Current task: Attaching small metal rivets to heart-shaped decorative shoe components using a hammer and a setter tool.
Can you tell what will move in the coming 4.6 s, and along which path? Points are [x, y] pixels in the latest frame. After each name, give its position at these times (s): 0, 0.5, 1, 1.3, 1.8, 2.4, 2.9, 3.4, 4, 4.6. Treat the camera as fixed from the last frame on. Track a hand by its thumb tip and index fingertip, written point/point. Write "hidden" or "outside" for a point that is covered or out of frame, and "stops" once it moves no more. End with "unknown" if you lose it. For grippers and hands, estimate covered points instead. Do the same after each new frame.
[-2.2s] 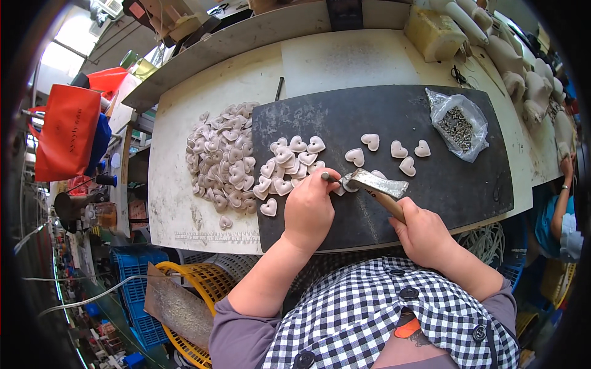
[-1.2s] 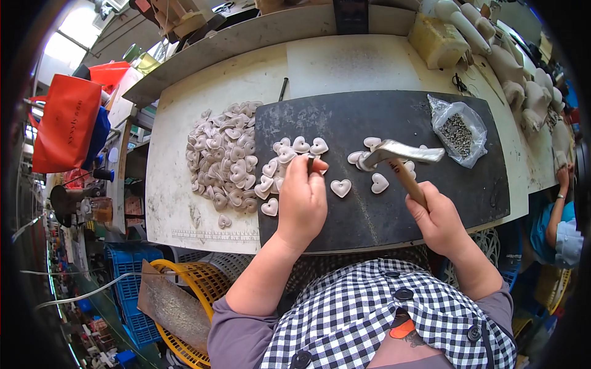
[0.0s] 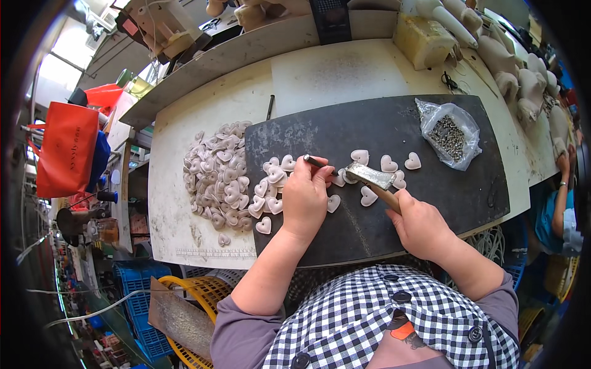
hammer with wooden handle: [376, 183] [378, 182] [401, 159] [385, 154] [404, 154] [401, 205] [401, 209] [400, 207] [466, 212] [408, 179]
dark metal rivet setter: [316, 162] [317, 167] [339, 167] [323, 166] [360, 184] [351, 184] [343, 185] [343, 179] [369, 187] [339, 179]
left hand: [322, 168]/[325, 167] [323, 170]/[326, 167] [334, 174]/[337, 171] [328, 174]/[326, 173] [361, 192]/[354, 182] [360, 191]/[362, 181] [345, 190]/[351, 187] [352, 184]/[352, 182] [361, 197]/[366, 191] [347, 189]/[346, 183]
right hand: [391, 216]/[400, 208] [391, 214]/[401, 206] [403, 209]/[406, 186] [395, 200]/[401, 183] [408, 198]/[410, 196] [413, 235]/[420, 224] [410, 237]/[419, 228] [410, 236]/[420, 228] [427, 244]/[432, 225] [415, 220]/[417, 218]

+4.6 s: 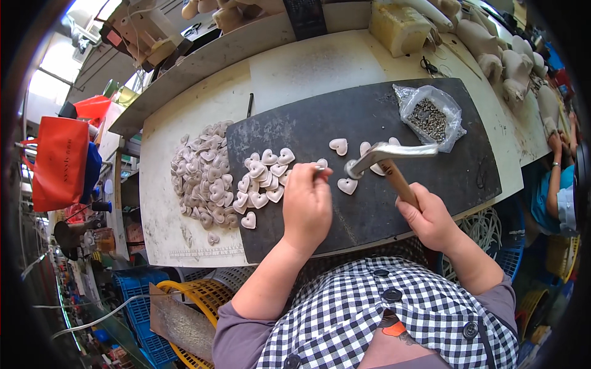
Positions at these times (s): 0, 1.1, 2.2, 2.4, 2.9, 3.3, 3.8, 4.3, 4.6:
hammer with wooden handle: [390, 164] [391, 163] [379, 180] [380, 179] [389, 172] [371, 163] [428, 137] [390, 175] [390, 181]
dark metal rivet setter: [319, 169] [309, 159] [316, 165] [329, 168] [336, 167] [305, 170] [355, 171] [336, 158] [340, 163]
pale pink padded heart: [339, 146] [360, 166] [340, 177] [340, 177] [340, 177] [340, 177] hidden hidden hidden
pale pink padded heart: [365, 149] [365, 149] [365, 149] [365, 149] [363, 155] [362, 160] [360, 167] [359, 171] [359, 171]
left hand: [328, 178]/[327, 173] [317, 173]/[319, 162] [326, 169]/[326, 166] [325, 173]/[332, 168] [335, 175]/[334, 172] [317, 173]/[312, 168] [360, 180]/[353, 165] [345, 164]/[343, 159] [347, 169]/[346, 165]
right hand: [400, 206]/[403, 203] [403, 204]/[406, 200] [392, 210]/[401, 201] [394, 210]/[399, 200] [399, 205]/[403, 189] [393, 200]/[399, 191] [424, 177]/[419, 181] [408, 205]/[413, 195] [407, 208]/[413, 196]

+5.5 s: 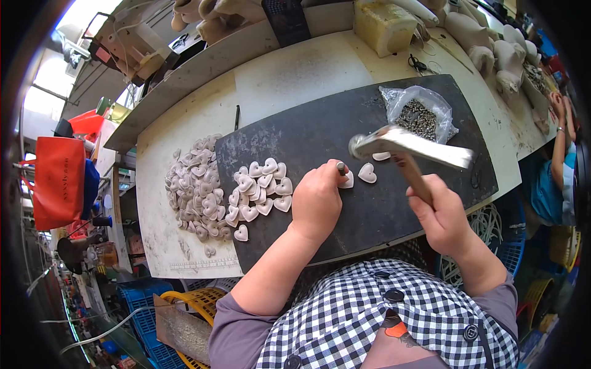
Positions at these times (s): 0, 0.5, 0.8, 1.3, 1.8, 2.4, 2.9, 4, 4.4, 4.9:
hammer with wooden handle: [406, 157] [380, 177] [410, 159] [414, 175] [410, 182] [409, 181] [396, 166] [416, 169] [426, 149] [417, 166]
dark metal rivet setter: [342, 168] [312, 165] [337, 173] [360, 161] [359, 154] [354, 154] [357, 152] [344, 154] [357, 147] [370, 145]
left hand: [337, 177]/[341, 171] [324, 168]/[321, 168] [339, 175]/[343, 165] [365, 169]/[357, 161] [364, 161]/[364, 157] [355, 158]/[359, 158] [359, 158]/[359, 156] [353, 157]/[345, 157] [358, 156]/[358, 153] [366, 161]/[374, 147]
right hand: [414, 205]/[415, 195] [396, 210]/[402, 198] [417, 199]/[421, 192] [426, 210]/[430, 202] [418, 214]/[428, 208] [418, 214]/[429, 207] [424, 202]/[433, 196] [422, 206]/[429, 195] [436, 190]/[439, 184] [430, 199]/[436, 192]

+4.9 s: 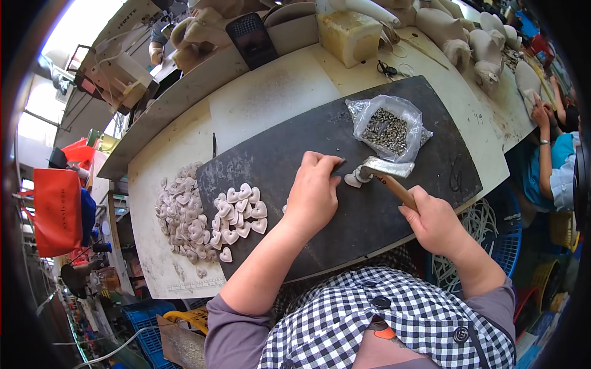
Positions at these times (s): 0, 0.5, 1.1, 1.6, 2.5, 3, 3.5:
hammer with wooden handle: [388, 177] [389, 181] [387, 183] [409, 169] [455, 132] [449, 141] [461, 150]
dark metal rivet setter: [339, 161] [332, 165] [330, 167] [355, 168] [364, 175] [265, 169] [355, 111]
pale pink padded heart: [353, 180] [354, 180] [354, 180] [354, 180] [305, 201] hidden hidden
left hand: [336, 177]/[343, 163] [340, 170]/[342, 167] [334, 170]/[338, 168] [346, 175]/[353, 170] [350, 178]/[348, 170] [269, 175]/[265, 164] [362, 117]/[346, 116]
right hand: [404, 209]/[411, 200] [401, 215]/[407, 207] [400, 216]/[407, 207] [414, 211]/[418, 198] [461, 162]/[469, 153] [461, 165]/[470, 152] [401, 156]/[407, 131]

